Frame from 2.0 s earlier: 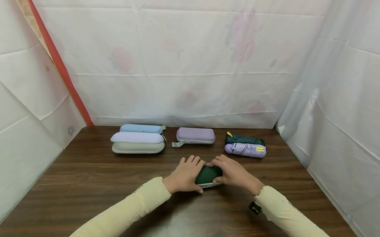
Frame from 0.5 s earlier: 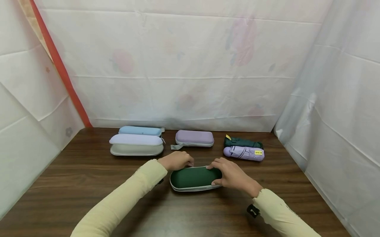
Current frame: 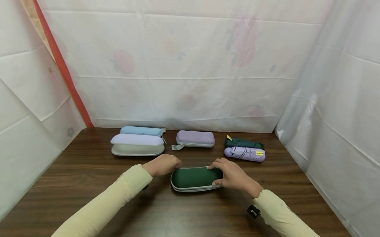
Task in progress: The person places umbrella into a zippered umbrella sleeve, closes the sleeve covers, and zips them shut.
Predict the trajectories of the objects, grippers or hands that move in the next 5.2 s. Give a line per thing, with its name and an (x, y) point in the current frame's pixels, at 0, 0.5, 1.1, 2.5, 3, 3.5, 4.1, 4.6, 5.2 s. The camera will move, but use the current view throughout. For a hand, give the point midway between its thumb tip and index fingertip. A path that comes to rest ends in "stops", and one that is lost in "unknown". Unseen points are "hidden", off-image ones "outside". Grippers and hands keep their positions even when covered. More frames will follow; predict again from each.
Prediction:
dark green zippered umbrella case: (197, 178) (197, 178) (198, 177) (200, 180) (200, 183) (199, 184) (199, 186) (199, 186) (196, 188)
left hand: (172, 170) (167, 171) (163, 173) (167, 175) (172, 177) (172, 178) (173, 178) (175, 177) (178, 182)
right hand: (205, 178) (205, 178) (205, 178) (192, 174) (193, 175) (195, 177) (191, 182) (193, 181) (193, 184)

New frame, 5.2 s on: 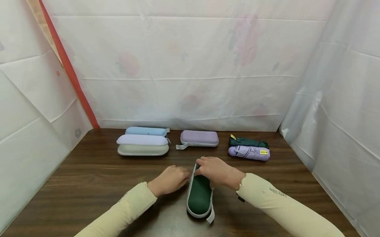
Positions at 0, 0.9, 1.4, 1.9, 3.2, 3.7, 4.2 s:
left hand: (183, 181) (176, 180) (172, 180) (171, 180) (172, 194) (175, 196) (174, 187)
right hand: (198, 183) (201, 183) (204, 185) (203, 182) (202, 182) (202, 182) (208, 182)

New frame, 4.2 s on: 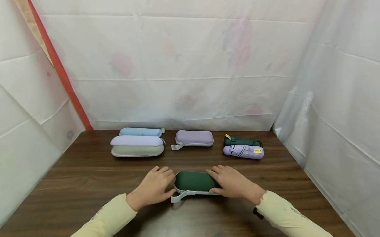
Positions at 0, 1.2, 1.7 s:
dark green zippered umbrella case: (201, 182) (200, 177) (196, 162)
left hand: (169, 188) (173, 176) (171, 161)
right hand: (203, 182) (214, 177) (210, 161)

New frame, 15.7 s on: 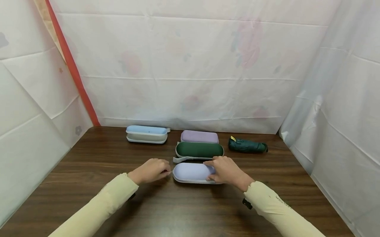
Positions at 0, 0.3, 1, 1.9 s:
pale lavender zippered umbrella case: (198, 173) (199, 174) (201, 178) (202, 183)
left hand: (163, 174) (164, 177) (179, 184) (179, 188)
right hand: (200, 173) (200, 174) (199, 180) (193, 176)

